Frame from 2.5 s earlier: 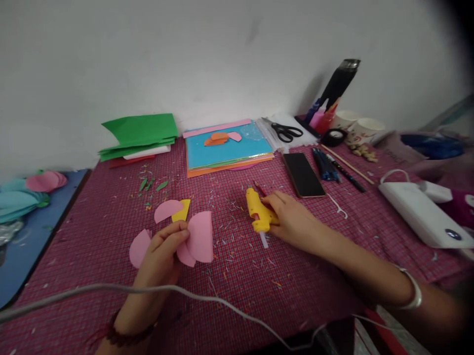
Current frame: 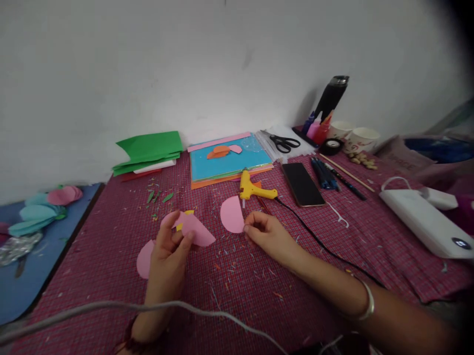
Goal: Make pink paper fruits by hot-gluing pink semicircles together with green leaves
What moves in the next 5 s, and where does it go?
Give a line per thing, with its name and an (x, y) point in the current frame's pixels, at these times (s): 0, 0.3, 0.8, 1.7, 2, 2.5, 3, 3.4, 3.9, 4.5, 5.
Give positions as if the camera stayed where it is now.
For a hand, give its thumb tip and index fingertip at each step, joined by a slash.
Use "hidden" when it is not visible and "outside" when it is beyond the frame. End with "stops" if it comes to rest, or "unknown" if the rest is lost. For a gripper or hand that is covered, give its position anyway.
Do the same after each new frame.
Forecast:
glued stack of pink paper semicircles: (196, 230) (211, 238) (220, 244) (220, 245) (221, 246) (222, 245) (221, 247) (230, 255) (234, 261) (231, 250) (219, 260)
folded pink paper semicircle: (232, 215) (227, 221) (224, 241) hidden hidden hidden hidden hidden hidden hidden hidden
left hand: (195, 231)/(182, 215) (204, 239)/(201, 237) (206, 242)/(204, 247) (212, 242)/(207, 248) (213, 241)/(207, 247) (212, 242)/(206, 246) (211, 241)/(207, 248) (221, 252)/(218, 260) (227, 256)/(222, 257) (228, 248)/(226, 269) (218, 247)/(216, 268)
right hand: (245, 229)/(248, 232) (244, 235)/(245, 238) (242, 251)/(241, 254) (245, 253)/(243, 258) (244, 254)/(242, 258) (244, 255)/(242, 260) (242, 248)/(242, 259) (232, 253)/(237, 254) (238, 254)/(241, 256) (239, 231)/(245, 239) (241, 231)/(248, 243)

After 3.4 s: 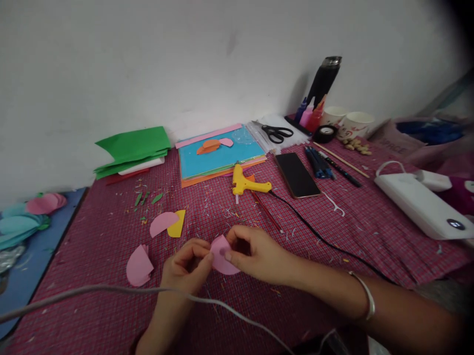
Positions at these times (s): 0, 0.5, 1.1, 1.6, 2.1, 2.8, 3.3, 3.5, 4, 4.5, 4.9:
glued stack of pink paper semicircles: (224, 255) (228, 261) (223, 251) (212, 262) (220, 243) (237, 243) (240, 248) (242, 250) (247, 259) (219, 243) (233, 238)
left hand: (213, 253)/(211, 262) (221, 257)/(215, 258) (221, 248)/(220, 270) (210, 249)/(208, 271) (216, 250)/(214, 259) (207, 243)/(208, 243) (202, 254)/(210, 254) (201, 257)/(209, 260) (218, 262)/(218, 276) (221, 259)/(218, 271) (204, 249)/(200, 256)
right hand: (226, 254)/(231, 254) (232, 253)/(235, 255) (232, 230)/(238, 238) (233, 230)/(242, 242) (230, 240)/(238, 245) (251, 248)/(249, 251) (213, 221)/(204, 211) (230, 236)/(223, 229) (250, 254)/(261, 274) (216, 246)/(224, 247) (233, 228)/(235, 241)

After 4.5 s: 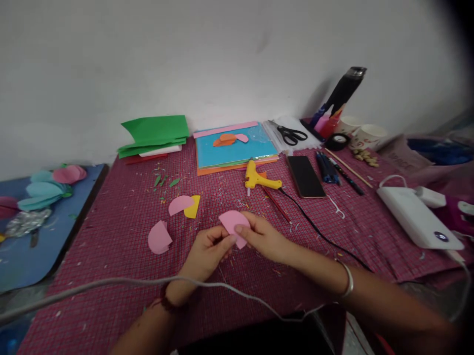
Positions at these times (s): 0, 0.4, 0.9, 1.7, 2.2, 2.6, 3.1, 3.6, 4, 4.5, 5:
glued stack of pink paper semicircles: (235, 226) (248, 223) (233, 224) (241, 239) (235, 229) (235, 224) (234, 227) (231, 228) (229, 224) stops
left hand: (236, 238)/(231, 249) (222, 228)/(217, 235) (223, 229)/(222, 231) (231, 233)/(231, 247) (231, 230)/(229, 242) (233, 238)/(221, 210) (230, 235)/(227, 215) (220, 226)/(225, 227) (227, 228)/(221, 221) (223, 224)/(226, 222) (216, 221)/(223, 220)
right hand: (234, 227)/(238, 229) (249, 214)/(247, 226) (240, 233)/(244, 238) (252, 231)/(244, 234) (243, 231)/(245, 233) (241, 229)/(244, 232) (240, 234)/(242, 236) (239, 234)/(238, 235) (241, 228)/(241, 227) (236, 238)/(239, 237) (235, 240)/(236, 235)

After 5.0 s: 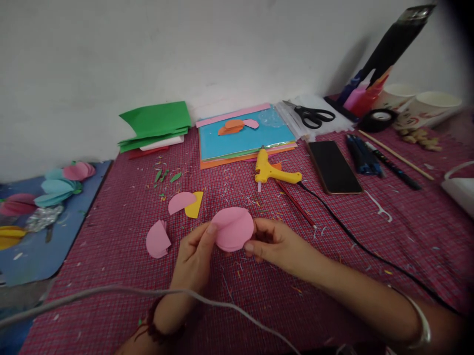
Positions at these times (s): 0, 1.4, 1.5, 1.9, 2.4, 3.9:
glued stack of pink paper semicircles: (233, 229) (246, 240) (249, 242) (238, 245) (235, 233) (247, 241)
left hand: (217, 224)/(227, 222) (240, 247)/(234, 217) (240, 247)/(242, 234) (231, 234)/(231, 231) (231, 240)/(224, 215) (229, 234)/(229, 221)
right hand: (241, 248)/(242, 242) (249, 230)/(256, 232) (249, 230)/(253, 228) (260, 223)/(254, 228) (251, 227)/(262, 235) (254, 231)/(246, 232)

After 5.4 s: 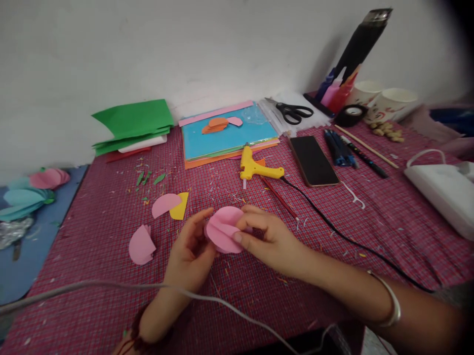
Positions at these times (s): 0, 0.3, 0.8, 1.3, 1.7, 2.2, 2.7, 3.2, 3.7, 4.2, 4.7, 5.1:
glued stack of pink paper semicircles: (226, 230) (227, 228) (220, 240) (219, 246) (228, 243) (225, 237) (219, 233) (209, 234) (211, 239) (230, 252) (223, 235) (223, 238)
left hand: (223, 239)/(213, 212) (217, 241)/(203, 207) (219, 243)/(208, 213) (213, 246)/(195, 211) (214, 241)/(219, 238) (222, 248)/(227, 236) (210, 241)/(219, 232) (202, 226)/(202, 225) (207, 223)/(207, 221) (226, 246)/(233, 244) (211, 248)/(219, 246) (208, 244)/(214, 234)
right hand: (235, 234)/(243, 244) (237, 221)/(243, 227) (234, 246)/(239, 256) (241, 245)/(225, 245) (240, 228)/(230, 241) (237, 239)/(227, 247) (239, 231)/(237, 235) (250, 200)/(262, 211) (253, 206)/(254, 210) (232, 253)/(227, 244) (243, 244)/(236, 249) (236, 247)/(234, 254)

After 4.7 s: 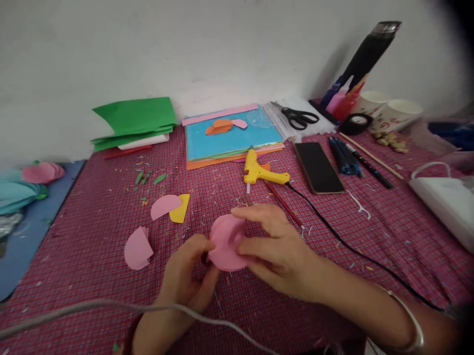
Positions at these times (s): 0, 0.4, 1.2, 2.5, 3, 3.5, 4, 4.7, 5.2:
glued stack of pink paper semicircles: (228, 243) (228, 246) (237, 246) (235, 253) (244, 259) (233, 252) (236, 255) (235, 255) (235, 245)
left hand: (214, 256)/(223, 254) (211, 252)/(219, 242) (212, 243)/(217, 226) (204, 250)/(219, 223) (222, 259)/(227, 237) (220, 247)/(210, 246) (220, 252)/(236, 252) (224, 249)/(227, 257) (234, 255)/(236, 253)
right hand: (249, 253)/(242, 259) (241, 257)/(239, 264) (244, 227)/(260, 235) (240, 236)/(250, 239) (232, 250)/(244, 246) (239, 237)/(257, 240) (239, 237)/(256, 242) (240, 237)/(256, 244) (242, 238)/(254, 246)

